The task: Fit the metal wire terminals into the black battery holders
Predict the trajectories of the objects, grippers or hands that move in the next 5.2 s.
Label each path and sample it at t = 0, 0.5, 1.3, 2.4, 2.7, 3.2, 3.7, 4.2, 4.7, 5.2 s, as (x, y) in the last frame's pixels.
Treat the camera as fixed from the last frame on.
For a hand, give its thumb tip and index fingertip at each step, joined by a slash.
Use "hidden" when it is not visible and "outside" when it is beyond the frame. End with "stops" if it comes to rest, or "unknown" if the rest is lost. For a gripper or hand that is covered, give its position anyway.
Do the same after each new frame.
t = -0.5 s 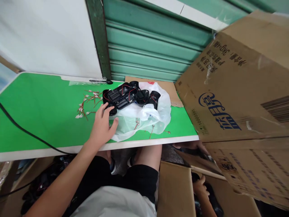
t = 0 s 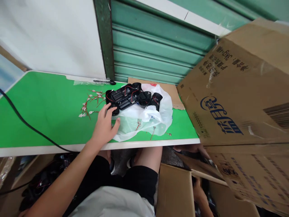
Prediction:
black battery holder: hidden hidden (203, 191) (212, 155) (158, 89) (143, 86) (152, 91) (171, 93) (177, 91) (181, 91)
black battery holder: hidden hidden hidden hidden (161, 112) (155, 106) (156, 110) (159, 108) stops
left hand: (118, 119)/(117, 108) (118, 119)/(117, 108) (118, 120)/(118, 108) (118, 118)/(116, 107) (118, 117)/(116, 106) (118, 117)/(116, 106) (134, 120)/(137, 112) (144, 114)/(148, 106) (140, 105)/(144, 100) (151, 103)/(154, 102)

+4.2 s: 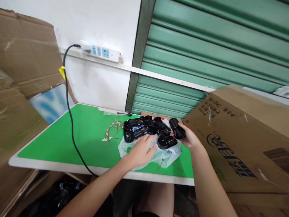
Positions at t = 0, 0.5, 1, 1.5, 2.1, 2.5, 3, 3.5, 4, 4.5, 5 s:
black battery holder: (177, 128) (182, 128) (185, 128) (168, 124) (128, 124) (132, 127) (127, 113) (132, 129) (132, 129) (130, 128) (130, 126)
left hand: (156, 145)/(158, 138) (153, 137)/(155, 133) (161, 135)/(163, 135) (141, 113)/(143, 115) (122, 110)/(128, 114) (127, 120)/(133, 122) (129, 118)/(129, 111) (128, 119)/(136, 120) (133, 123)/(139, 123) (131, 125)/(133, 124) (129, 123)/(131, 123)
right hand: (175, 124)/(173, 125) (180, 122)/(177, 122) (186, 122)/(181, 120) (171, 119)/(159, 117) (132, 119)/(125, 118) (143, 112)/(133, 120) (138, 117)/(135, 118) (139, 119)/(136, 119) (135, 120)/(135, 119) (135, 120)/(135, 114) (134, 121)/(130, 121)

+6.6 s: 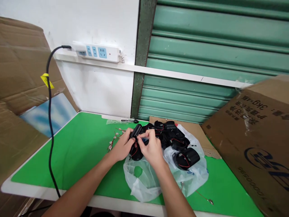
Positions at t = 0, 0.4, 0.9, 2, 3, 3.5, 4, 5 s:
black battery holder: (136, 140) (136, 140) (137, 139) (136, 141) (137, 141) (137, 140) (125, 128) (111, 120)
left hand: (134, 138)/(136, 137) (134, 137)/(136, 136) (134, 138)/(137, 135) (132, 139)/(139, 132) (135, 138)/(138, 135) (135, 139)/(138, 135) (126, 126)/(127, 121) (107, 115)/(113, 113)
right hand: (140, 137)/(144, 137) (140, 137)/(139, 138) (139, 138)/(137, 135) (138, 136)/(143, 123) (136, 141)/(140, 125) (135, 140)/(139, 126) (144, 133)/(147, 124) (116, 151)/(116, 151)

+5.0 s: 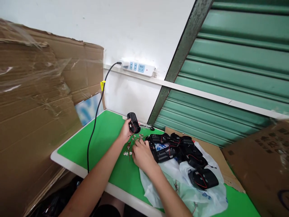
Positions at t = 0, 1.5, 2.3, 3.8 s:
black battery holder: (133, 123) (148, 139) (149, 140) (151, 140)
red wire with metal terminal: (135, 142) (154, 138) (151, 139) hidden
left hand: (131, 118)/(136, 117) (149, 134)/(152, 136) (148, 135)/(151, 138) (152, 139)/(153, 134)
right hand: (134, 151)/(133, 152) (155, 138)/(155, 137) (153, 138)/(151, 139) (151, 142)/(156, 132)

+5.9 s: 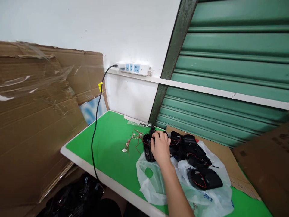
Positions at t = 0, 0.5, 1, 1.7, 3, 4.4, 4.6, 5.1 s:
black battery holder: (158, 134) (151, 129) (159, 131) (151, 137) (148, 131) (147, 134) stops
right hand: (152, 138)/(150, 137) (151, 136)/(149, 134) (164, 135)/(171, 132) (157, 137)/(159, 133) (152, 135)/(148, 132) stops

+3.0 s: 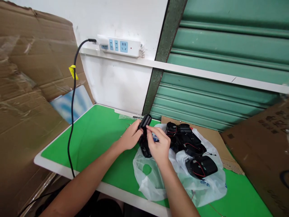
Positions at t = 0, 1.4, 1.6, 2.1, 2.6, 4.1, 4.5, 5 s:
black battery holder: (144, 125) (143, 129) (144, 128) (144, 129) (147, 132) (145, 128) stops
left hand: (142, 129)/(144, 129) (142, 131)/(144, 132) (142, 132)/(144, 132) (143, 132)/(144, 132) (146, 131)/(150, 128) (144, 130)/(148, 129) stops
right hand: (149, 130)/(144, 127) (148, 132)/(146, 126) (148, 132)/(146, 127) (148, 132)/(146, 127) (151, 131)/(159, 116) (149, 131)/(147, 132) stops

